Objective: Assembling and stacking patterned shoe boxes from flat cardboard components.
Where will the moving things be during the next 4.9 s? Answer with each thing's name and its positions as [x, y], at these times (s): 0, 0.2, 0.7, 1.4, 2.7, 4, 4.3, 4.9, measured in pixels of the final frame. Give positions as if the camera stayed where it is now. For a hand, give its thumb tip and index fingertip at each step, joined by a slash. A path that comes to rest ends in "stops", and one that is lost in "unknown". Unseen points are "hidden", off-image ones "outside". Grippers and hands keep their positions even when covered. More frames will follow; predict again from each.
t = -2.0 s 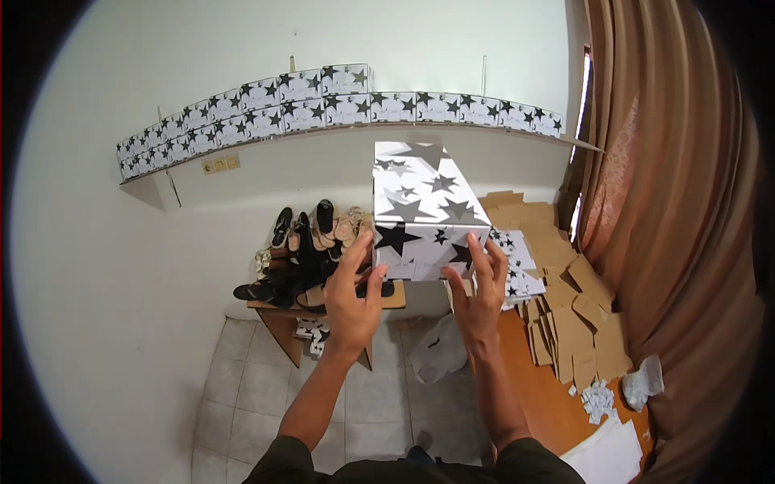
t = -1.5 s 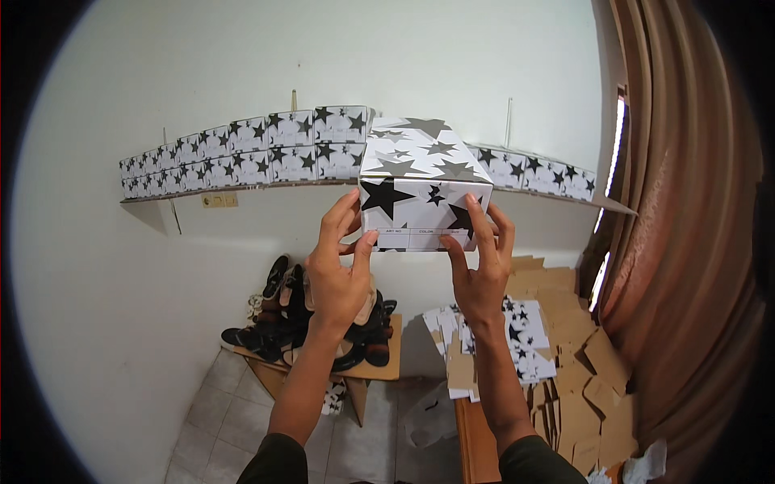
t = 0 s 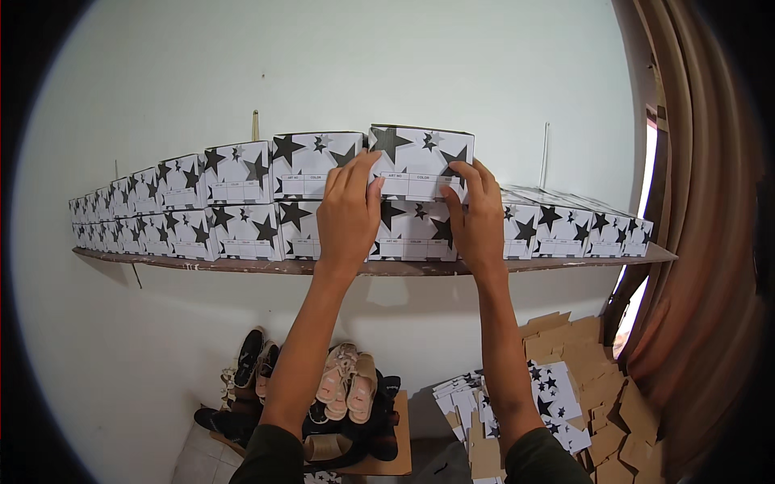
star-patterned folding shoe box blank: [545, 405] [545, 405] [545, 405] [545, 405] [545, 405] [549, 399] [571, 399] [579, 446]
left hand: [380, 181]/[378, 155] [383, 193]/[385, 174] [386, 211]/[386, 186] [388, 333]/[373, 288] [513, 478]/[511, 461] [537, 435]/[537, 432] [552, 431]/[549, 432] outside/[577, 480]
right hand: [443, 188]/[456, 162] [439, 203]/[453, 170] [431, 211]/[443, 180] [446, 320]/[479, 270] outside/[556, 474] [586, 430]/[589, 425] [597, 429]/[601, 425] outside

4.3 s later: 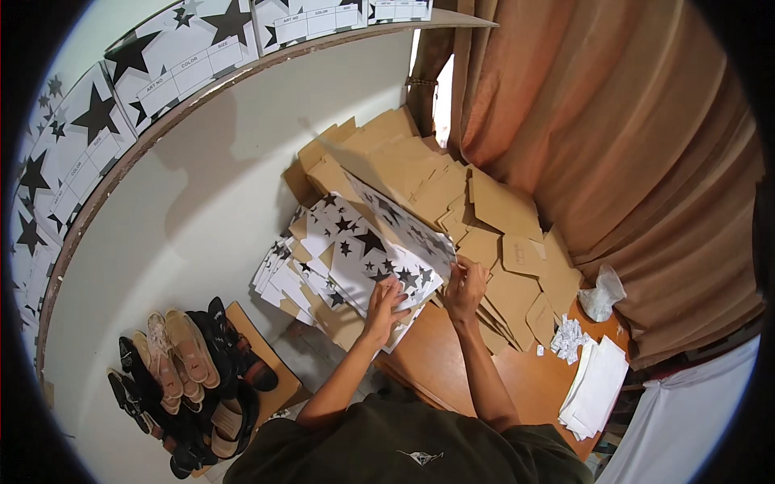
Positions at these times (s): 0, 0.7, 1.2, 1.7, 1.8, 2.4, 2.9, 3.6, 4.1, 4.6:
star-patterned folding shoe box blank: [400, 227] [445, 294] [534, 361] [609, 378] [610, 374] [599, 359] [606, 366] [582, 398] [551, 393] [551, 395]
left hand: [395, 282]/[395, 278] [457, 352]/[464, 328] [497, 412]/[512, 388] [583, 394]/[565, 358] [597, 388]/[576, 349] [590, 385]/[594, 358] [580, 375]/[591, 359] [540, 404]/[551, 390] [515, 403]/[523, 382] [526, 414]/[544, 379]
right hand: [453, 264]/[455, 259] [471, 393]/[481, 387] [539, 425]/[546, 414] [579, 433]/[584, 430] [579, 430]/[583, 428] [568, 421]/[573, 418] [587, 410]/[588, 407] [600, 407]/[613, 390] [564, 403]/[578, 384] [553, 404]/[571, 387]

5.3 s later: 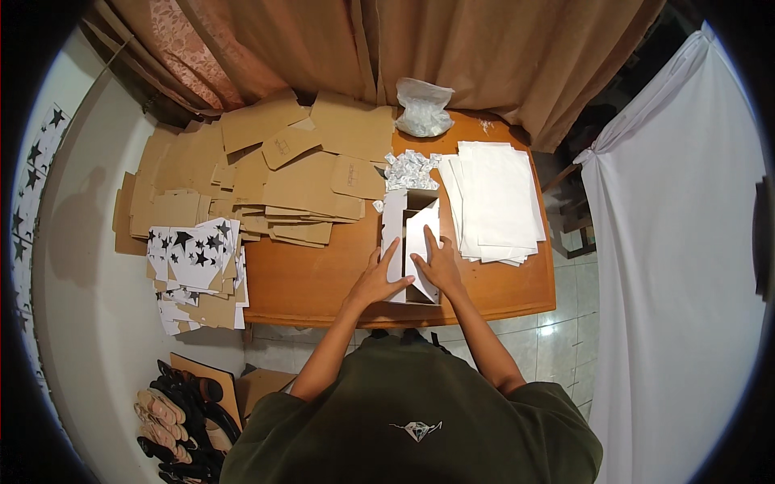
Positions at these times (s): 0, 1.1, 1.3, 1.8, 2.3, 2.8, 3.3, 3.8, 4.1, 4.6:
left hand: [413, 283]/[395, 238] [407, 290]/[402, 246] [410, 290]/[406, 245] [407, 274]/[420, 262] [405, 274]/[415, 262] [407, 277]/[417, 264] [419, 202]/[424, 185] [423, 246]/[425, 222] [424, 245]/[424, 221] [417, 239]/[406, 216]
right hand: [412, 257]/[429, 226] [417, 272]/[425, 257] [417, 296]/[420, 286] [426, 279]/[429, 276] [422, 278]/[432, 269] [417, 280]/[449, 246] [421, 282]/[452, 249] [421, 274]/[448, 247] [433, 232]/[433, 212] [435, 230]/[419, 222]

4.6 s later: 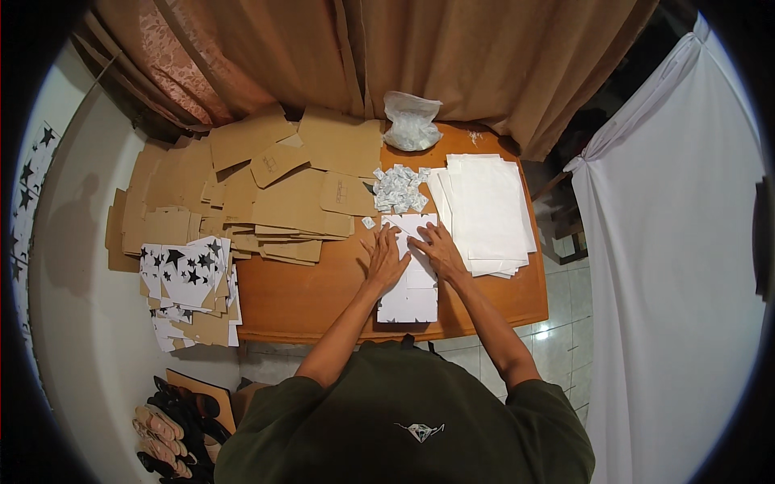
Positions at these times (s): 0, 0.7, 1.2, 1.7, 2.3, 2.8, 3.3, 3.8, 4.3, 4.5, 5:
star-patterned folding shoe box blank: [407, 267] [407, 267] [409, 262] [439, 218] [418, 254] [413, 259] [388, 257] [390, 270] [389, 254] stops
left hand: [408, 255]/[397, 231] [406, 255]/[395, 230] [400, 256]/[376, 234] [395, 255]/[383, 206] [378, 296]/[378, 265] [381, 300]/[366, 290] [341, 265]/[338, 258] [337, 267]/[331, 250] [340, 231]/[340, 237] [345, 234]/[343, 242] [332, 249]/[337, 251]
right hand: [426, 246]/[409, 238] [426, 256]/[428, 230] [428, 257]/[438, 241] [469, 257]/[491, 213] [410, 309]/[436, 278] [454, 235]/[472, 221] [442, 261]/[450, 248] [440, 279]/[453, 263] [433, 229]/[435, 233] [432, 229]/[438, 240] [455, 243]/[448, 247]

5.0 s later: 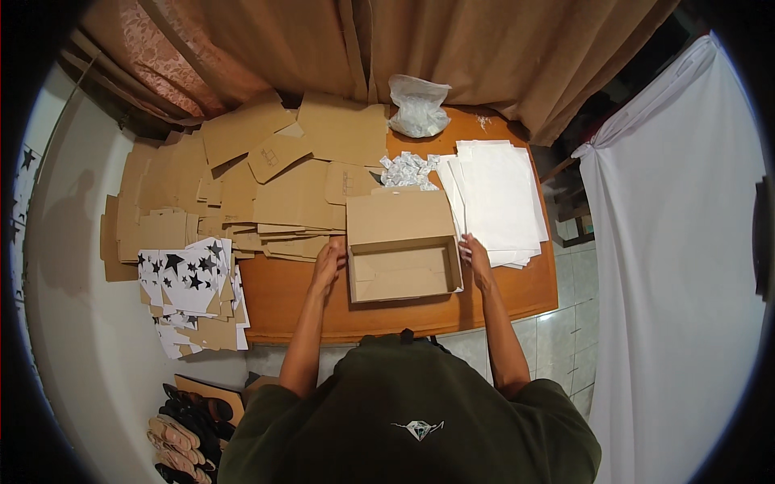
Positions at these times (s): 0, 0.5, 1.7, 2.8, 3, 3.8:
left hand: [339, 243]/[343, 244] [346, 269]/[339, 256] [353, 291]/[342, 277] [397, 257]/[382, 240] [451, 247]/[440, 231] [483, 247]/[483, 238]
right hand: [466, 233]/[458, 235] [449, 263]/[448, 252] [434, 288]/[453, 260] [484, 270]/[499, 256] [506, 258]/[518, 245] [499, 254]/[504, 234]

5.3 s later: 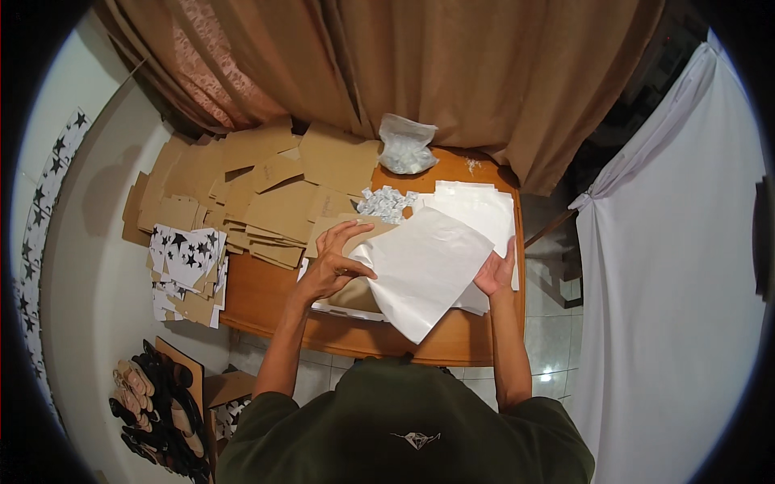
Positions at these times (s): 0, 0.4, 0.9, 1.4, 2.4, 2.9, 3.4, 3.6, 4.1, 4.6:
white tissue paper sheet: [423, 269] [375, 249] [362, 273] [358, 279] [360, 268] [359, 277] [352, 282] [354, 282] [358, 284] [360, 291]
left hand: [365, 278]/[376, 276] [297, 246]/[298, 239] [298, 257]/[303, 260] [301, 279]/[296, 261] [298, 279]/[291, 259] [298, 288]/[293, 269] [311, 275]/[312, 260] [330, 281]/[336, 265] [337, 298]/[342, 276] [345, 302]/[350, 279]
right hand: [511, 236]/[475, 229] [439, 254]/[440, 250] [417, 295]/[421, 293] [419, 301]/[425, 300] [422, 290]/[434, 280] [426, 297]/[436, 288] [394, 285]/[399, 270] [376, 289]/[370, 270] [373, 299]/[370, 279] [373, 300]/[370, 281]

